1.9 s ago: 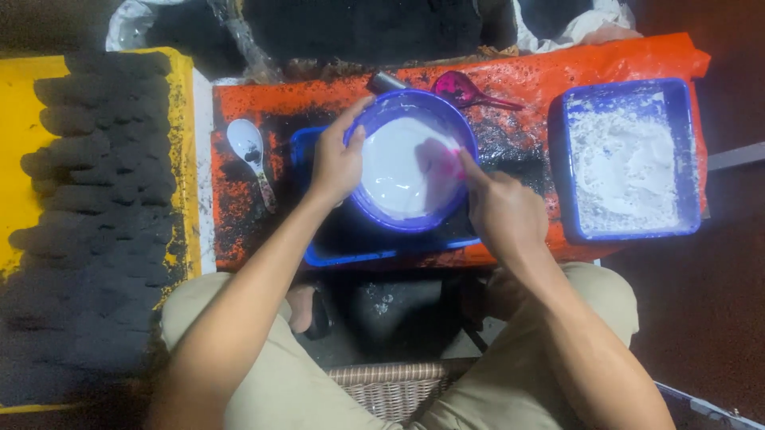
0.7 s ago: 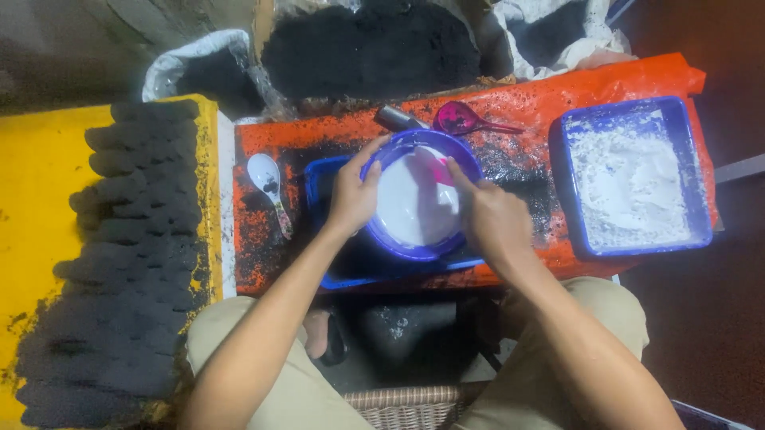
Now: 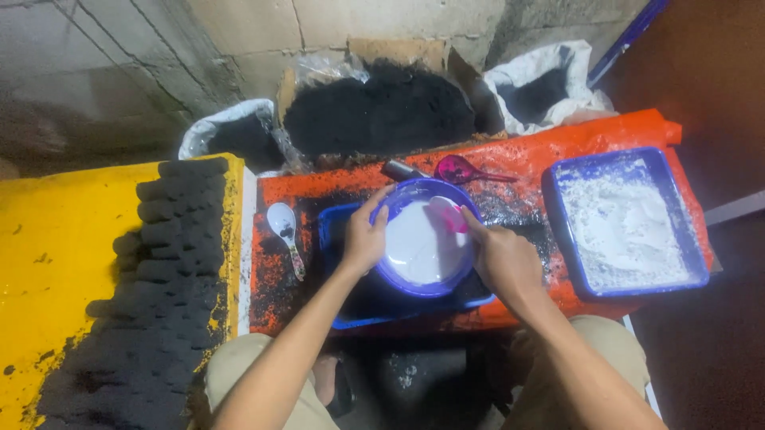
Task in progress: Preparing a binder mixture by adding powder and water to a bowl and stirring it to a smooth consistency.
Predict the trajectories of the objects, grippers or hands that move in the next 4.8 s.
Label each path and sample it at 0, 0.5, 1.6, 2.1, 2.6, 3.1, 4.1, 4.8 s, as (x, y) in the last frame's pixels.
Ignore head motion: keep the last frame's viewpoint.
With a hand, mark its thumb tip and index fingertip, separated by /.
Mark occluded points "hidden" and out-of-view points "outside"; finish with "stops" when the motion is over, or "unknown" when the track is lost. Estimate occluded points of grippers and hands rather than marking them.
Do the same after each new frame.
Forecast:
bright pink plastic spoon: (452, 216) (428, 266) (446, 208) (446, 210) (431, 208) (404, 265) (456, 228) (458, 234)
right hand: (479, 242)/(465, 219) (452, 289)/(449, 286) (472, 241)/(454, 212) (470, 243)/(466, 241) (466, 242)/(451, 233) (441, 284)/(416, 260) (485, 251)/(469, 225) (486, 254)/(470, 235)

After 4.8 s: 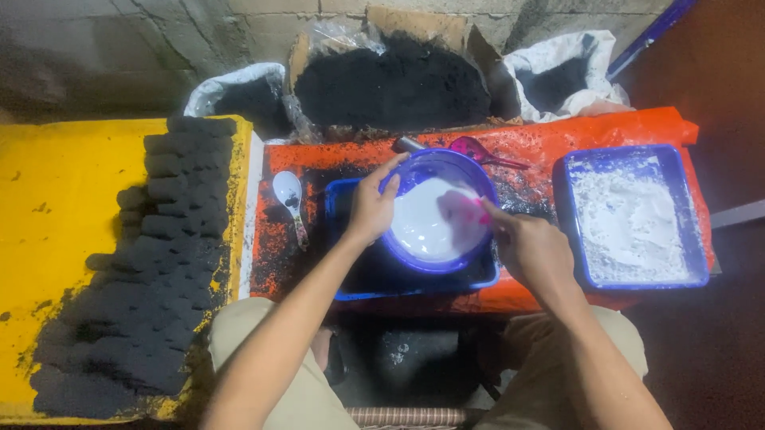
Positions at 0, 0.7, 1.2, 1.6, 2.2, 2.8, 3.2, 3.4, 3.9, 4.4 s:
bright pink plastic spoon: (471, 211) (456, 230) (426, 229) (468, 195) (474, 218) (444, 238) (443, 193) (421, 211) (472, 194) (440, 235)
left hand: (396, 178)/(407, 153) (397, 179)/(408, 156) (401, 182)/(412, 161) (408, 185)/(419, 163) (399, 176)/(409, 153) (396, 177)/(404, 153) (401, 182)/(410, 158) (399, 180)/(407, 157) (401, 179)/(411, 157) (393, 176)/(401, 152)
right hand: (498, 234)/(484, 214) (481, 251)/(469, 236) (453, 248)/(441, 238) (489, 225)/(477, 202) (502, 241)/(489, 221) (475, 260)/(464, 253) (468, 222)/(456, 195) (443, 238)/(438, 230) (495, 223)/(487, 195) (468, 256)/(462, 252)

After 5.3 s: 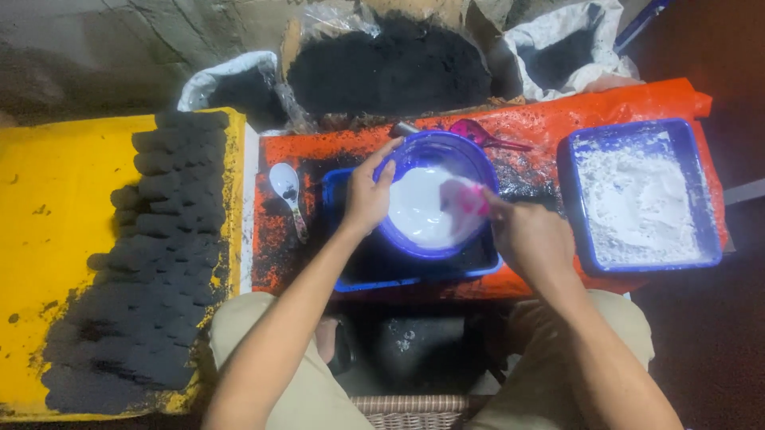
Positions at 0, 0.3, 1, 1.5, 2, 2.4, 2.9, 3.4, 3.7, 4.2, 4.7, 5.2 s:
bright pink plastic spoon: (470, 198) (431, 184) (455, 174) (457, 207) (420, 210) (473, 184) (441, 225) (424, 187) (430, 225) (419, 195) (470, 183) (435, 226)
right hand: (498, 222)/(492, 211) (459, 210)/(444, 183) (485, 206)/(471, 181) (489, 225)/(472, 208) (450, 227)/(436, 219) (499, 214)/(490, 192) (481, 245)/(476, 246) (451, 217)/(442, 206) (463, 246)/(447, 234) (449, 225)/(438, 214) (499, 214)/(485, 188) (459, 249)/(451, 245)

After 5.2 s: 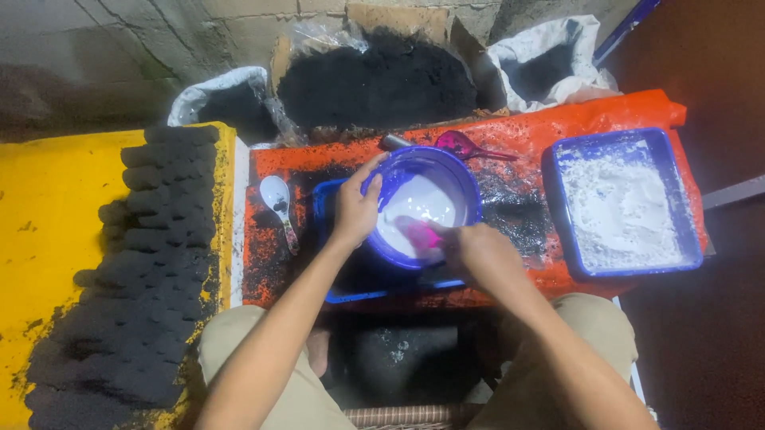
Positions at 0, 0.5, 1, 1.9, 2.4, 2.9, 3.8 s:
bright pink plastic spoon: (423, 235) (419, 196) (448, 203) (430, 231) (428, 184) (408, 216) (429, 195)
right hand: (447, 258)/(439, 254) (446, 222)/(435, 210) (482, 225)/(462, 204) (447, 244)/(439, 236) (457, 218)/(446, 204) (435, 230)/(421, 220) (450, 214)/(435, 207)

